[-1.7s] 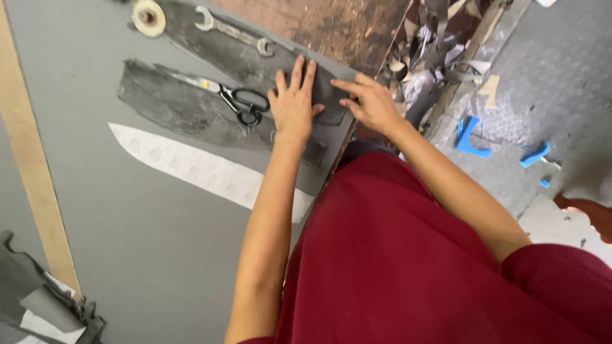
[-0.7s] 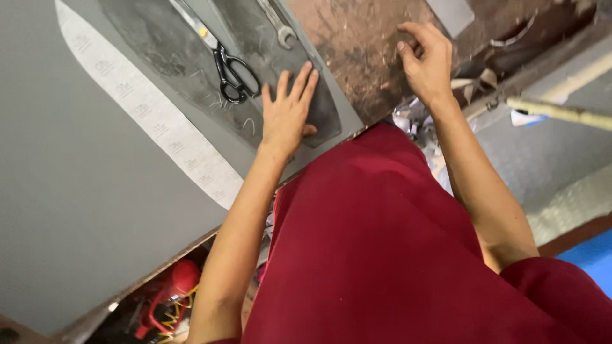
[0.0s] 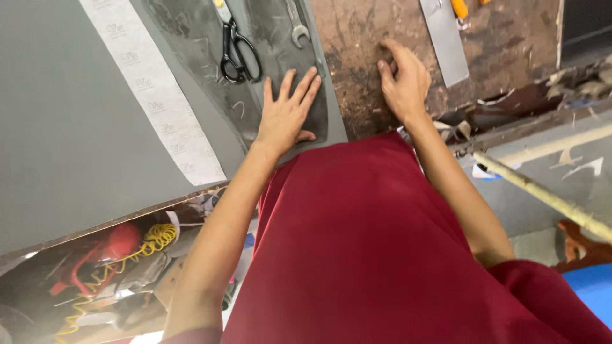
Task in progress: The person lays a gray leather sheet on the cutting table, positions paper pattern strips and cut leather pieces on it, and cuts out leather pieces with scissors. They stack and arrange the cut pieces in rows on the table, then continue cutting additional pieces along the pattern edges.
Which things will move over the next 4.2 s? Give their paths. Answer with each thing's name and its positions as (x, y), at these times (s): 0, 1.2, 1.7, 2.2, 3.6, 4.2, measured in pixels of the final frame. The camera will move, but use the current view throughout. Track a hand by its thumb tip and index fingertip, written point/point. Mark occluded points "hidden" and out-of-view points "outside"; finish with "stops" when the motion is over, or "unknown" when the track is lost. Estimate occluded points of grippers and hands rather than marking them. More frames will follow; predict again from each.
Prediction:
left hand: (311, 140)/(317, 78) (289, 125)/(281, 94) (293, 127)/(285, 96) (293, 129)/(284, 99) (303, 13)/outside (304, 14)/outside
right hand: (383, 63)/(385, 42) (317, 46)/(325, 38) (317, 44)/(318, 31) (322, 63)/(321, 38) (326, 79)/(320, 50) (328, 81)/(321, 51)

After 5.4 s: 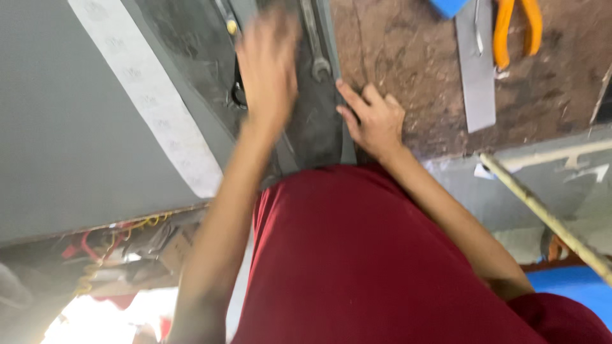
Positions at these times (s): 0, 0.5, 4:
left hand: (293, 75)/(302, 42) (319, 162)/(325, 133) (308, 153)/(329, 134)
right hand: (338, 109)/(337, 82) (343, 105)/(344, 81) outside

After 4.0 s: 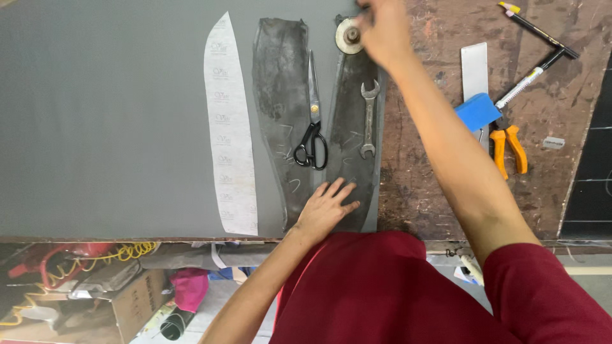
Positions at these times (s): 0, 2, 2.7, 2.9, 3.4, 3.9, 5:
black-handled scissors: (315, 120) (312, 136) (355, 199) (369, 220) (360, 284) (362, 275) (360, 269)
left hand: (338, 213)/(357, 201) (344, 210)/(360, 196) (347, 211)/(366, 197) (346, 208)/(366, 195) (341, 196)/(367, 190) (342, 196)/(365, 195) (338, 200)/(367, 196)
right hand: (350, 11)/outside (316, 149)/(320, 137) (327, 200)/(335, 183) (371, 248)/(375, 236) (372, 322)/(366, 303) (374, 311)/(369, 292) (371, 305)/(369, 286)

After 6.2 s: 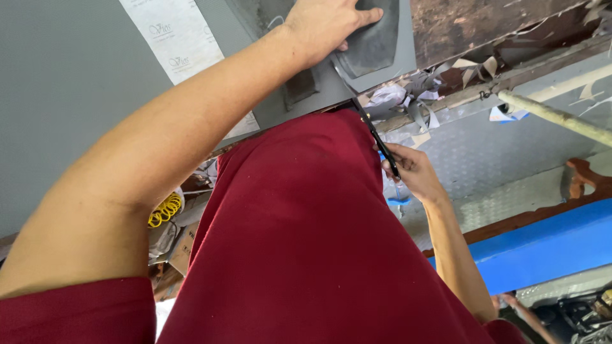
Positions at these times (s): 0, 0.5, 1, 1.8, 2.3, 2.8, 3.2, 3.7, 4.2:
black-handled scissors: (371, 127) (358, 121) (356, 120) (338, 69) (332, 63) (326, 56) (323, 46) (313, 14) (312, 8)
left hand: (340, 41)/(376, 11) (377, 14)/(361, 16) (377, 20)/(367, 25) (348, 33)/(394, 9) (343, 30)/(392, 9) (346, 35)/(391, 18) (350, 37)/(390, 19) (372, 45)/(391, 24) (387, 22)/(392, 12)
right hand: (387, 165)/(378, 148) (367, 164)/(363, 148) (361, 154)/(357, 140) (356, 141)/(356, 125) (347, 127)/(344, 124) (342, 119)/(339, 119) (342, 104)/(350, 89) (318, 68)/(326, 54) (323, 70)/(328, 58)

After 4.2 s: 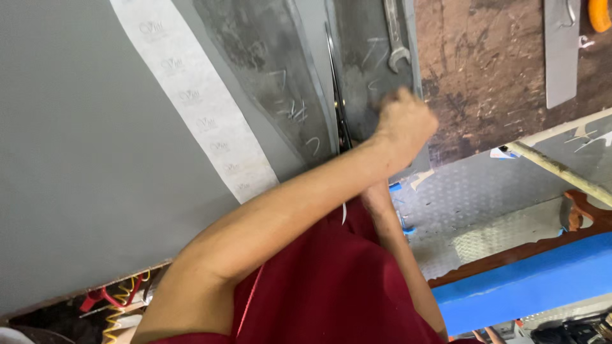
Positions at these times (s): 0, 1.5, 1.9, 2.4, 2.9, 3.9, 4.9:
black-handled scissors: (339, 105) (333, 55) (332, 35) (331, 23) (331, 2) outside (402, 178)
left hand: (406, 129)/(410, 119) (408, 103)/(410, 91) (403, 78)/(403, 78) (398, 66)/(410, 59) outside outside (335, 57)/(352, 30)
right hand: (349, 157)/(351, 144) (337, 110)/(335, 99) (349, 90)/(357, 64) (350, 82)/(355, 61) (343, 63)/(338, 52) (362, 34)/(358, 21) (406, 224)/(396, 213)

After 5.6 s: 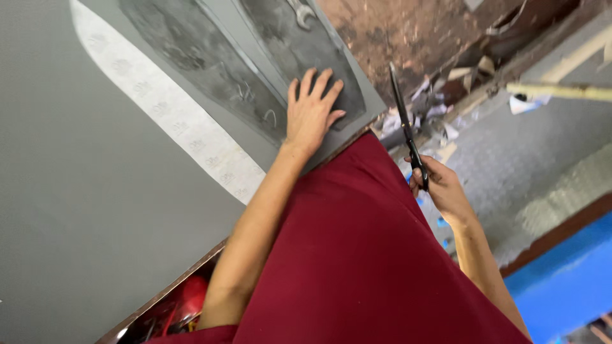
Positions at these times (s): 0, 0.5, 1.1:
black-handled scissors: (407, 130) (360, 28) outside
left hand: (342, 113)/(340, 81) outside outside
right hand: (414, 171)/(406, 164) (385, 71)/(376, 65) outside

